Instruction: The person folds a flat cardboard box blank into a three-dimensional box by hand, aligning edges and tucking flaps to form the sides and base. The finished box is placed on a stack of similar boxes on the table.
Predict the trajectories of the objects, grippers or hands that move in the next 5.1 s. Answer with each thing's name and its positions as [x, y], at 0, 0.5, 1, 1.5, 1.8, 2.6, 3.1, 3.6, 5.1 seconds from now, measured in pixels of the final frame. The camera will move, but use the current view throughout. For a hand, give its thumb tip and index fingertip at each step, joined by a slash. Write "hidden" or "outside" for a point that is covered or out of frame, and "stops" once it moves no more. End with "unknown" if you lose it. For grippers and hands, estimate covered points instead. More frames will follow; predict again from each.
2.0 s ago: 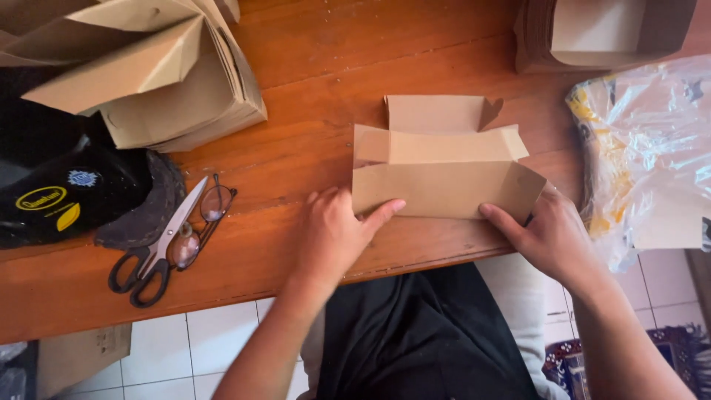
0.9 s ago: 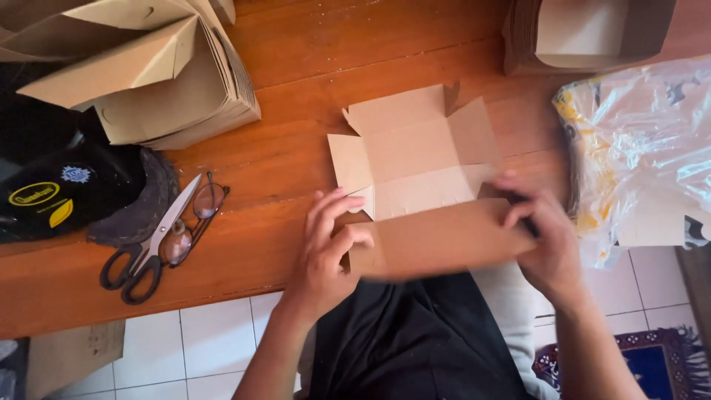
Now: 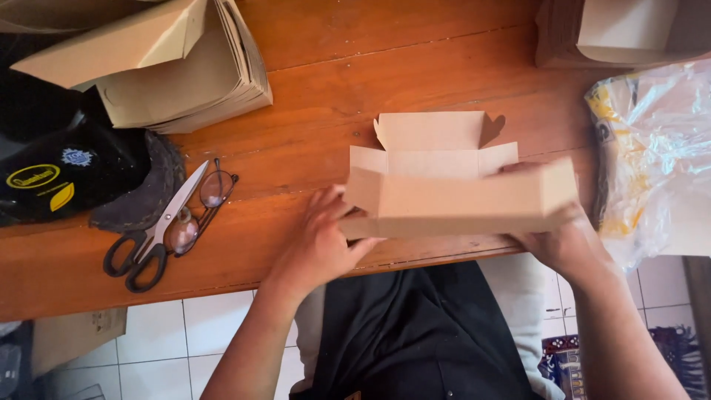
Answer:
brown cardboard box blank: [450, 183] [442, 129] [444, 131] [424, 182] [424, 182] [417, 185] [428, 184] [417, 170] [415, 166]
left hand: [381, 236]/[374, 215] [416, 181]/[369, 167] [384, 178]/[339, 157] [307, 171]/[325, 165] [390, 120]/[336, 59] [363, 127]/[389, 97] [406, 144]/[417, 102] [356, 84]/[323, 100] [467, 139]/[450, 106]
right hand: [501, 225]/[511, 174] [469, 175]/[540, 150] [481, 184]/[522, 149] [548, 162]/[544, 151] [478, 110]/[520, 46] [456, 108]/[454, 103] [447, 136]/[441, 82] [487, 69]/[498, 73] [487, 82]/[481, 99]

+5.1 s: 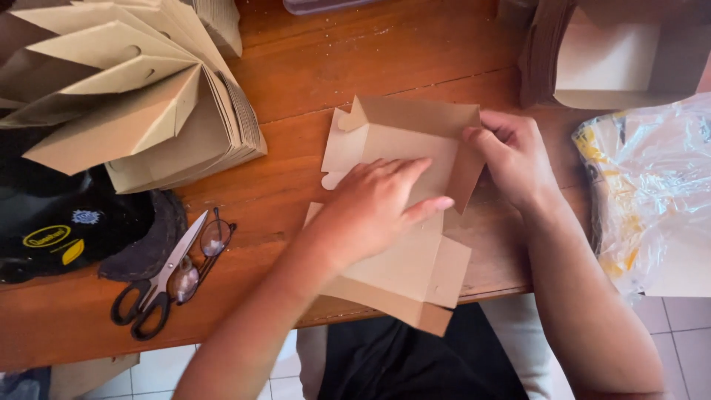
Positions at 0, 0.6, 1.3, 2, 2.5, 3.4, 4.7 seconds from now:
brown cardboard box blank: [405, 211] [367, 180] [357, 167] [357, 165] [356, 169] [357, 143] [365, 148]
left hand: [446, 199]/[431, 162] [418, 178]/[412, 173] [411, 160]/[404, 159] [407, 154]/[410, 134] [419, 167]/[426, 154] [386, 148]/[379, 136] [422, 162]/[414, 167]
right hand: [470, 130]/[466, 147] [471, 124]/[462, 140] [429, 142]/[441, 110] [436, 143]/[445, 115] [437, 145]/[445, 129] [416, 181]/[424, 148] [428, 149]/[442, 135]

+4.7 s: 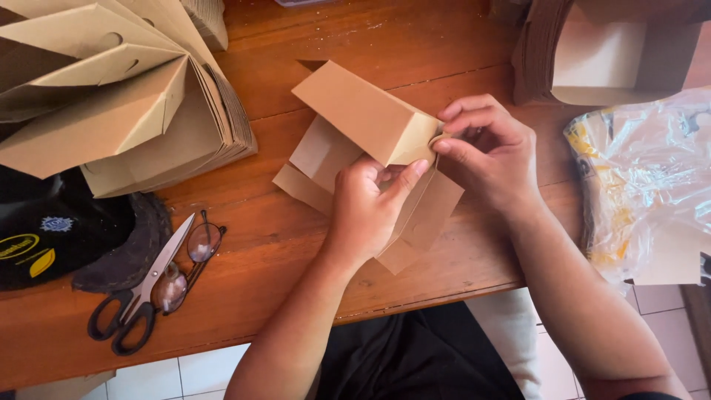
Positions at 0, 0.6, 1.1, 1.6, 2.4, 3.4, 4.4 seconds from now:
brown cardboard box blank: [369, 144] [367, 142] [354, 124] [357, 100] [346, 90] [430, 80] [435, 88]
left hand: [432, 159]/[421, 164] [422, 157]/[421, 156] [422, 157]/[423, 158] [394, 145]/[390, 132] [420, 155]/[416, 134] [401, 144]/[354, 102] [409, 160]/[416, 141]
right hand: [433, 145]/[447, 130] [435, 145]/[438, 124] [418, 179]/[421, 116] [434, 144]/[439, 118] [428, 147]/[441, 141] [417, 152]/[426, 158] [465, 132]/[462, 130]

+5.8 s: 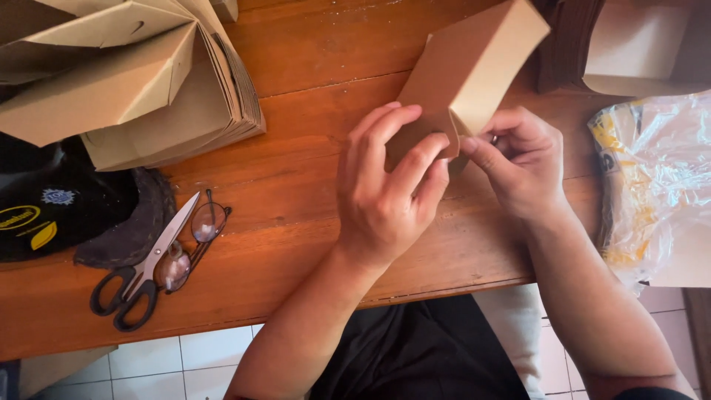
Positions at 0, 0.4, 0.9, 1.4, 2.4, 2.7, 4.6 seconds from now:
brown cardboard box blank: [467, 83] [474, 85] [491, 84] [501, 95] [501, 97] [433, 142] [470, 117]
left hand: [434, 146]/[440, 139] [447, 155]/[441, 148] [450, 152]/[445, 146] [477, 175]/[437, 137] [441, 158]/[436, 108] [320, 132]/[300, 72] [356, 117]/[347, 69]
right hand: [463, 143]/[477, 134] [467, 146]/[475, 133] [468, 162]/[471, 148] [464, 153]/[474, 149] [460, 139]/[469, 133] [557, 79]/[555, 70] [513, 154]/[487, 118]

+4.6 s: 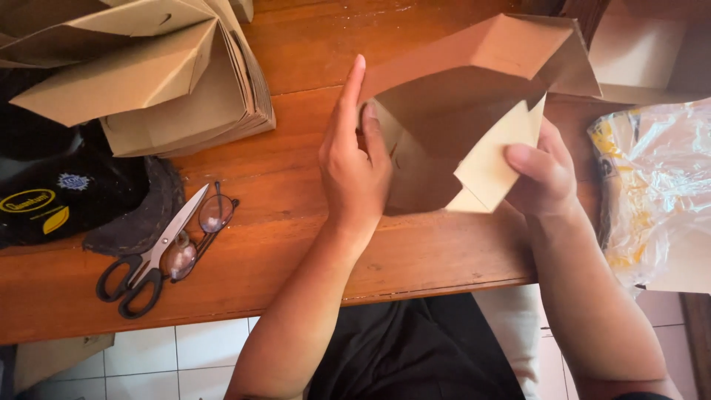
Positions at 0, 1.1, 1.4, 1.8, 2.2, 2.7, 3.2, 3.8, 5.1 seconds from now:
brown cardboard box blank: [472, 117] [423, 108] [460, 100] [417, 136] [411, 134] [410, 144] [374, 128] [386, 119] [398, 142]
left hand: [364, 113]/[357, 66] [419, 156]/[431, 132] [427, 173]/[444, 152] [431, 164]/[443, 159] [420, 168]/[435, 169] [431, 175]/[446, 153] [421, 144]/[430, 131] [416, 143]/[419, 110] [449, 164]/[434, 125]
right hand: [513, 154]/[489, 120] [485, 139]/[479, 115] [473, 148]/[506, 119] [470, 157]/[467, 156] [471, 160]/[451, 158] [471, 183]/[465, 173] [398, 218]/[432, 109] [456, 183]/[464, 168] [473, 160]/[497, 140]

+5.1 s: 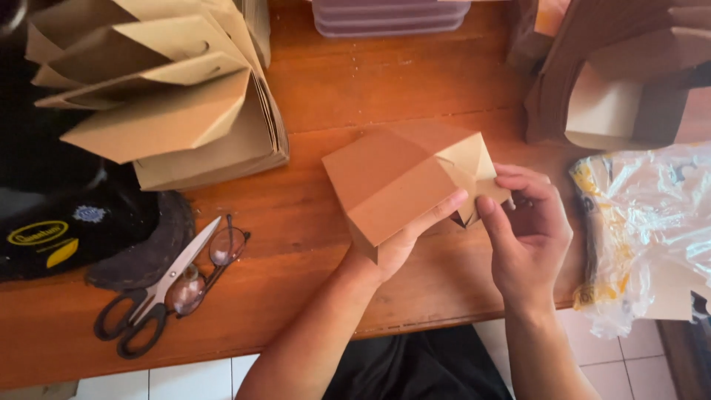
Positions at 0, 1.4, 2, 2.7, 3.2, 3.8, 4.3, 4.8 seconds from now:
brown cardboard box blank: [413, 180] [393, 128] [382, 160] [382, 151] [379, 158] [396, 125] [452, 158] [435, 185]
left hand: [463, 201]/[445, 166] [439, 181]/[437, 165] [452, 178]/[457, 175] [450, 176]/[443, 170] [449, 184]/[447, 177] [432, 184]/[447, 153] [430, 190]/[439, 163] [384, 164]/[379, 130]
right hand: [482, 197]/[502, 180] [467, 160]/[481, 163] [464, 177]/[471, 169] [462, 174]/[463, 165] [461, 169]/[465, 166] [447, 167]/[466, 161] [518, 138]/[528, 151] [495, 141]/[505, 151]

